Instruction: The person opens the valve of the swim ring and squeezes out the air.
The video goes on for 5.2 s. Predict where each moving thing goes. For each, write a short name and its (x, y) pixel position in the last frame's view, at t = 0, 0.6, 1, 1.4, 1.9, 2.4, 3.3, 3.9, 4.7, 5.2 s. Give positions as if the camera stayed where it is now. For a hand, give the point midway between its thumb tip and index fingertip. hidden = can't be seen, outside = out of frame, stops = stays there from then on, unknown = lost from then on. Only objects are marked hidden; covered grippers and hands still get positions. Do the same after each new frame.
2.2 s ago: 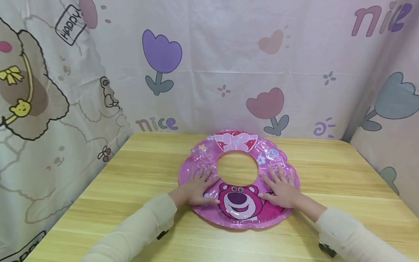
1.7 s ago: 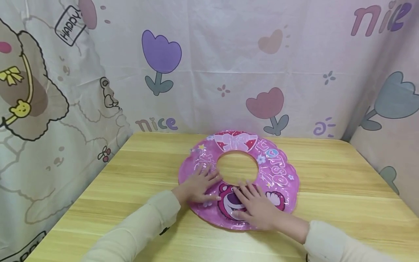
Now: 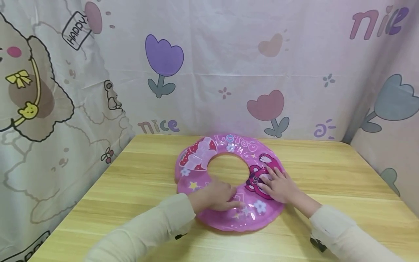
left hand: (236, 203) (240, 191) (213, 176) (203, 177) (205, 184) (211, 197) (226, 205) (229, 211) (234, 208) (240, 212)
right hand: (257, 183) (257, 180) (242, 200) (236, 207) (250, 203) (264, 195) (248, 205) (247, 207) (258, 201) (272, 188)

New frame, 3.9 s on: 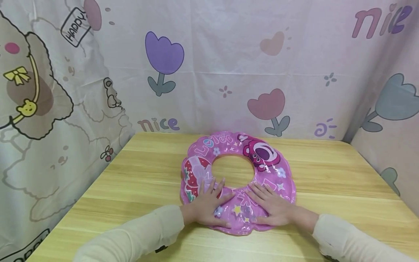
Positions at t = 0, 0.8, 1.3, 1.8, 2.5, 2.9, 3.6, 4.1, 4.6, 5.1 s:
left hand: (229, 210) (234, 207) (240, 211) (226, 191) (206, 181) (206, 187) (207, 190) (207, 187) (215, 189) (216, 190)
right hand: (247, 206) (258, 200) (272, 187) (263, 180) (219, 206) (217, 210) (217, 213) (219, 210) (232, 204) unknown

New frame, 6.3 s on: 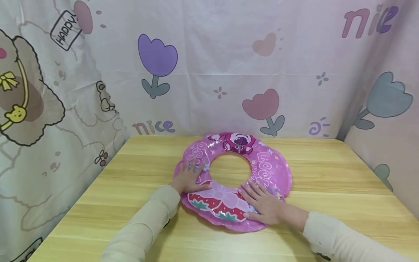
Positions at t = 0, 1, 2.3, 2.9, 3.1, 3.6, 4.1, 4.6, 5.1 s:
pink inflatable swim ring: (232, 182) (233, 183) (232, 182) (232, 182) (232, 182) (234, 181) (237, 182) (242, 183) (242, 184)
left hand: (203, 176) (210, 178) (227, 202) (211, 198) (206, 195) (197, 186) (189, 177) (188, 170) (213, 190)
right hand: (239, 203) (238, 201) (269, 181) (269, 197) (268, 202) (266, 215) (260, 230) (255, 238) (267, 182)

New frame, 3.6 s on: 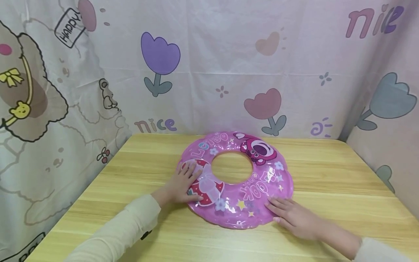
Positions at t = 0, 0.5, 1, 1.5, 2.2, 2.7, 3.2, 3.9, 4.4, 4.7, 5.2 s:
pink inflatable swim ring: (235, 180) (238, 181) (242, 182) (243, 183) (243, 182) (244, 180) (244, 182) (244, 183) (244, 182) (243, 182) (242, 179)
left hand: (198, 185) (190, 176) (189, 168) (214, 189) (230, 203) unknown
right hand: (266, 214) (260, 229) (255, 237) (268, 181) (266, 176) (264, 178) (258, 189) (246, 200) (242, 201) (256, 176) (262, 175)

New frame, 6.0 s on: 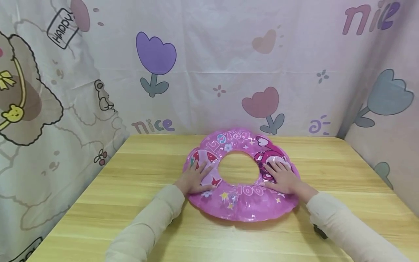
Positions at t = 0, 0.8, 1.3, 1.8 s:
right hand: (261, 175) (246, 192) (245, 192) (236, 208)

